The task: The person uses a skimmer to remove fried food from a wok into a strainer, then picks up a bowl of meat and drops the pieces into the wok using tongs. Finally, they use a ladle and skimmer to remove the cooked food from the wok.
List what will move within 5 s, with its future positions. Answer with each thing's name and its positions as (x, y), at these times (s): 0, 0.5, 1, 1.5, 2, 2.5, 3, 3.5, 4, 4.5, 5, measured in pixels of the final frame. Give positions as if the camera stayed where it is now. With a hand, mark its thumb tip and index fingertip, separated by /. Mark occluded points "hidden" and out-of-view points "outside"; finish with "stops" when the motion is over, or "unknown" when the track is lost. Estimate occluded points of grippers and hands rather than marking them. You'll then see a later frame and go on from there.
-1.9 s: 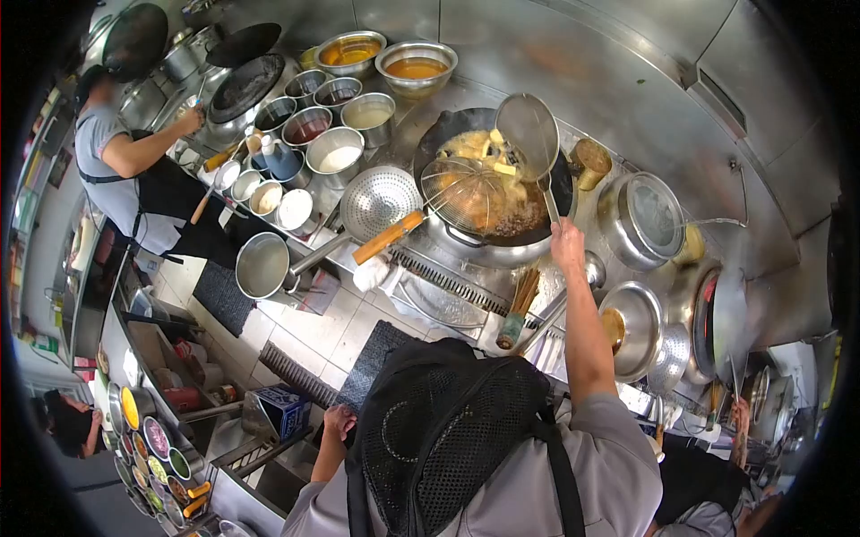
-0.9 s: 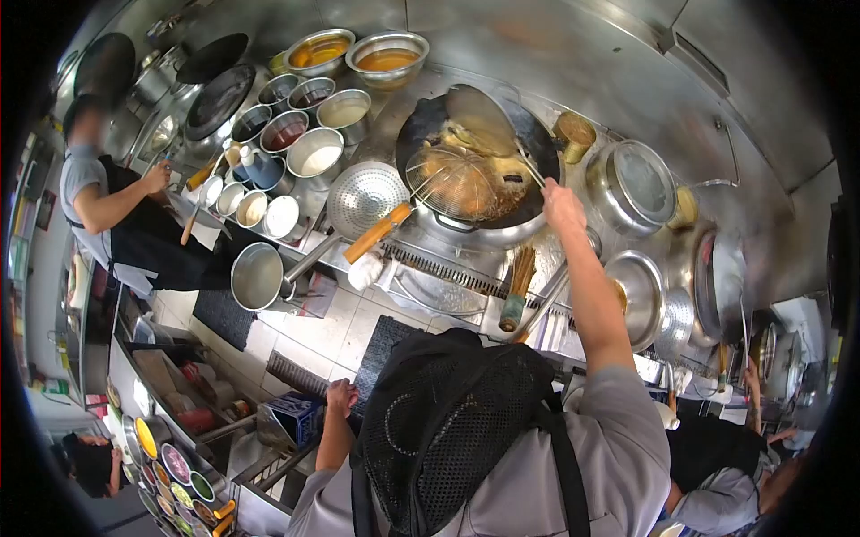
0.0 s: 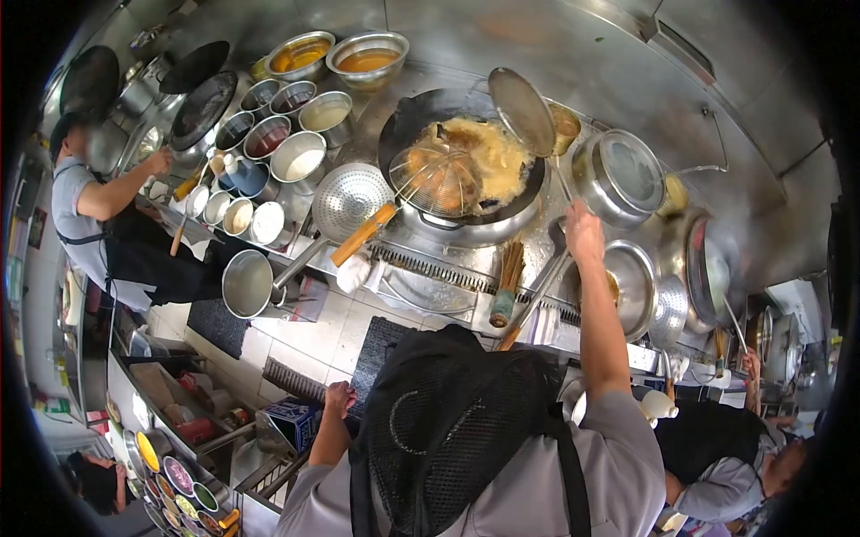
fine mesh skimmer with metal handle: (521, 113) (510, 133) (477, 106) (502, 135) (515, 121) (508, 151) (514, 125) (470, 95) (434, 122) (447, 107) (530, 122)
batch of fried eggplant strips: (489, 150) (477, 141) (472, 144) (472, 149) (472, 149) (478, 150) (468, 139) (459, 125) (481, 153) stops
left hand: (347, 380)/(348, 385) (346, 364)/(348, 366) (352, 380)/(354, 384) (346, 367)/(346, 370) (345, 362)/(347, 363) (356, 375)/(357, 381) (352, 385)/(355, 389) (349, 377)/(352, 380) (350, 376)/(354, 379) (352, 369)/(354, 372) (355, 366)/(357, 369)
right hand: (570, 207)/(572, 205) (519, 203)/(520, 206) (527, 196)/(530, 190) (551, 229)/(555, 227) (559, 214)/(564, 215) (559, 234)/(564, 233) (543, 196)/(548, 197) (526, 175)/(528, 170) (520, 175)/(522, 172) (520, 179)/(521, 173) (578, 221)/(580, 216)

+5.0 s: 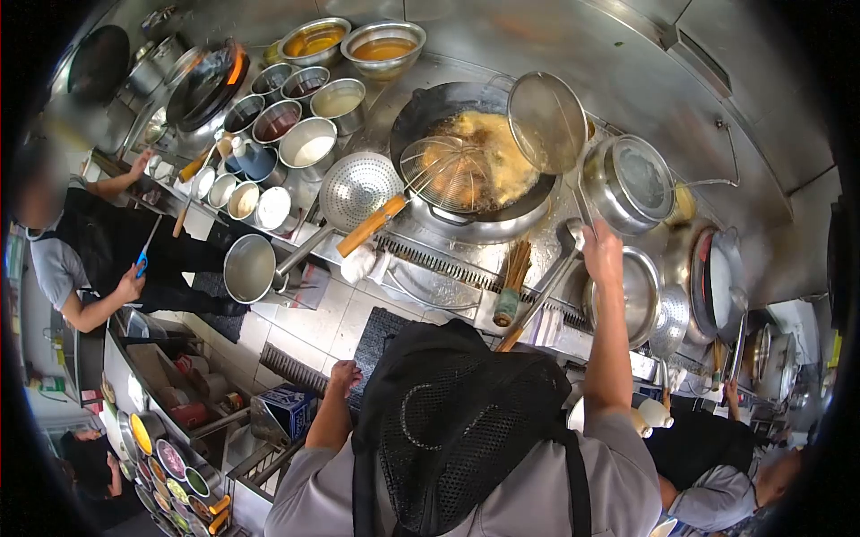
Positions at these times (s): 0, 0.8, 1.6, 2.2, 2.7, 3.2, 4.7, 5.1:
fine mesh skimmer with metal handle: (547, 122) (525, 110) (525, 138) (526, 162) (538, 129) (537, 128) (517, 145) (429, 109)
batch of fried eggplant strips: (497, 150) (497, 150) (489, 143) (478, 136) stops
left hand: (354, 357)/(356, 359) (355, 370)/(356, 375) (359, 350)/(359, 355) (357, 360)/(357, 367) (360, 359)/(358, 362) (343, 309)/(344, 312) (324, 250)/(324, 247) (364, 237)/(359, 215)
right hand: (590, 225)/(591, 220) (566, 213)/(569, 211) (570, 223)/(575, 223) (574, 258)/(577, 254) (573, 238)/(576, 236) (586, 236)/(588, 232) (566, 230)/(570, 233) (524, 174)/(523, 172)

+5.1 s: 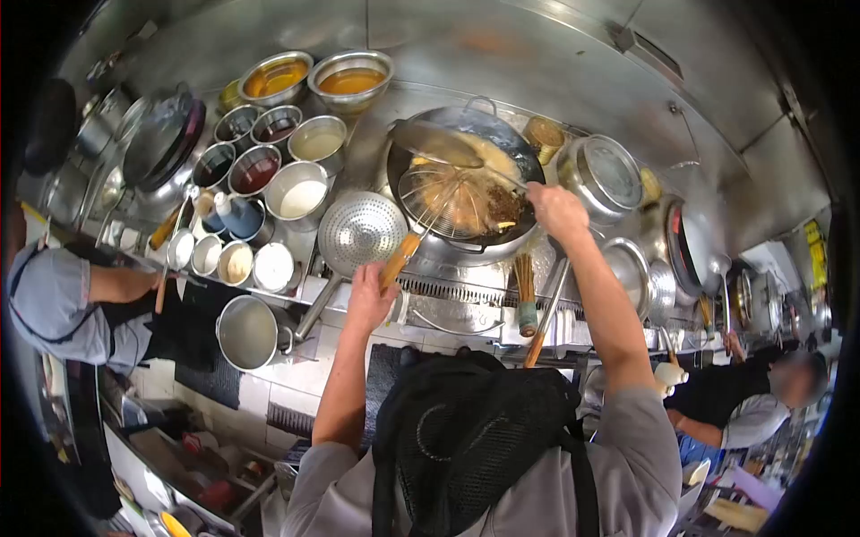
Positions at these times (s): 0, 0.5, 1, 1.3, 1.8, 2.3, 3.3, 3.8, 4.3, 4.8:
fine mesh skimmer with metal handle: (438, 144) (519, 162) (531, 149) (537, 148) (452, 122) (549, 137) (533, 138) (547, 132) (520, 161) (527, 115)
perforated steel strainer: (363, 235) (363, 235) (363, 235) (363, 235) (360, 238) (359, 151) (434, 120) (416, 138) (397, 142) (435, 144)
batch of fried eggplant strips: (486, 164) (486, 164) (486, 164) (486, 164) (486, 164) (486, 164) (505, 145) (427, 142) (405, 148) (445, 148)
left hand: (390, 283)/(381, 261) (397, 288)/(393, 261) (397, 292)/(393, 266) (352, 281)/(341, 263) (338, 315)/(331, 313) (342, 253)/(323, 239) (437, 185)/(423, 179) (436, 208)/(436, 211) (419, 216)/(418, 222) (449, 202)/(451, 205)
right hand: (540, 197)/(537, 195) (575, 257)/(578, 257) (573, 245)/(578, 246) (583, 229)/(585, 230) (530, 194)/(534, 195) (587, 224)/(589, 224) (545, 213)/(540, 220) (576, 230)/(576, 229) (527, 226)/(526, 234) (551, 205)/(551, 203)

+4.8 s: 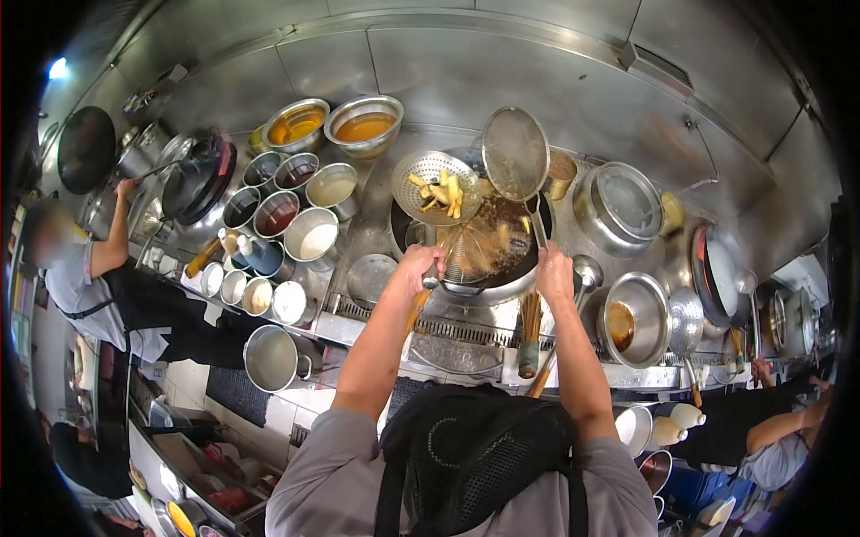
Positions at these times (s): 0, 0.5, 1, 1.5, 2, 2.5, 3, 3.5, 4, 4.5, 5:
fine mesh skimmer with metal handle: (515, 154) (533, 207) (516, 163) (514, 166) (492, 179) (498, 147) (530, 201) (517, 152) (573, 154) (506, 156) (474, 181)
perforated steel strainer: (435, 188) (417, 187) (439, 187) (415, 178) (396, 176) (435, 186) (424, 182) (438, 187) (439, 179) (405, 161) (401, 151)
batch of fried eggplant strips: (439, 193) (420, 195) (441, 192) (421, 187) (398, 188) (442, 193) (430, 190) (445, 196) (446, 189) (412, 171) (406, 159)
left hand: (441, 247)/(441, 251) (429, 252)/(430, 258) (444, 244)/(447, 248) (423, 250)/(418, 253) (405, 252)/(399, 254) (443, 246)/(439, 253) (436, 249)/(433, 256) (444, 248)/(444, 252) (445, 245)/(439, 252) (410, 240)/(403, 245) (401, 235)/(397, 242)
right hand: (543, 245)/(545, 243) (551, 279)/(553, 281) (546, 254)/(548, 253) (559, 242)/(563, 241) (552, 232)/(550, 235) (558, 226)/(557, 226) (564, 270)/(565, 267) (551, 248)/(553, 252) (597, 233)/(602, 222) (593, 229)/(587, 215) (539, 198)/(534, 198)

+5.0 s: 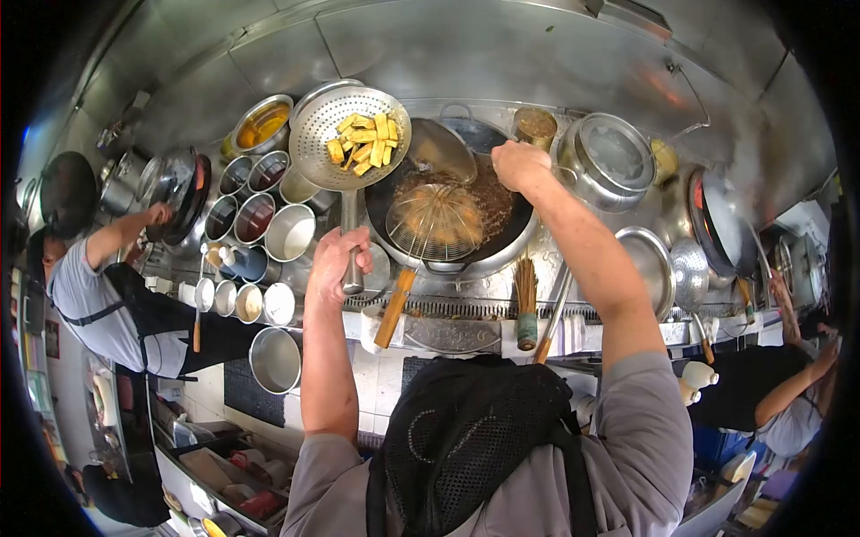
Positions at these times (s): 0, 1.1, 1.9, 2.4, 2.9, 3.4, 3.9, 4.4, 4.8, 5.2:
fine mesh skimmer with metal handle: (441, 152) (501, 164) (538, 112) (641, 246) (641, 275) stops
perforated steel strainer: (349, 137) (364, 154) (440, 154) (448, 164) (466, 180) (480, 172) (489, 172) (478, 182) (528, 377) outside
batch of fried eggplant strips: (364, 142) (373, 161) (449, 161) (453, 171) (474, 184) (476, 174) (487, 174) (486, 186) (526, 343) outside
left hand: (363, 223)/(359, 232) (385, 231)/(380, 233) (450, 220)/(444, 228) (453, 222)/(450, 227) (497, 252)/(498, 255) (517, 240)/(519, 254) (400, 306)/(383, 281) (386, 303)/(374, 274) (424, 334)/(431, 315) (462, 488)/(468, 485)
right hand: (510, 161)/(506, 161) (552, 228)/(551, 225) (583, 181)/(584, 164) (616, 323)/(608, 327) (576, 296)/(572, 298) (508, 258)/(510, 260) (518, 263)/(520, 257) (468, 295)/(485, 276) (465, 470)/(480, 444) outside

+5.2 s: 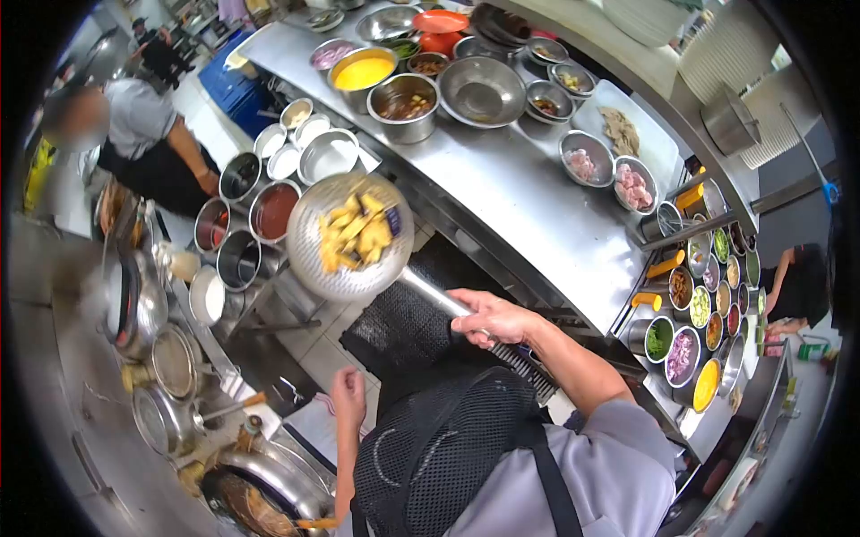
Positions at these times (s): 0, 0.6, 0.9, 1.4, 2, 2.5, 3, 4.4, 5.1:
fine mesh skimmer with metal handle: (173, 361) (173, 361) (173, 361) (173, 361) (173, 361) (173, 361) (173, 361) (188, 489) (250, 515)
perforated steel strainer: (349, 236) (506, 75) (512, 72) (489, 59) (218, 289) outside outside outside outside
wire spider with wooden handle: (267, 514) (267, 514) (267, 514) (267, 514) (267, 514) (267, 514) (267, 514) outside outside
batch of fried eggplant strips: (355, 232) (502, 87) (505, 89) (480, 112) (480, 112) hidden hidden hidden hidden
large golden fried fillet: (263, 513) (263, 513) (263, 513) (263, 513) (263, 513) (263, 513) (263, 513) (260, 536) outside
left hand: (359, 372)/(354, 368) (465, 133)/(462, 140) (471, 116)/(470, 118) (471, 120)/(468, 125) (334, 379)/(332, 380) (363, 520)/(368, 525) (450, 480)/(456, 477) outside outside
right hand: (454, 326)/(440, 297) (530, 162)/(530, 155) (542, 160)/(558, 133) (554, 169)/(562, 133) (354, 308)/(335, 284) (333, 536)/(335, 536) (369, 534)/(371, 529) (149, 466)/(148, 469) (194, 474)/(199, 477)

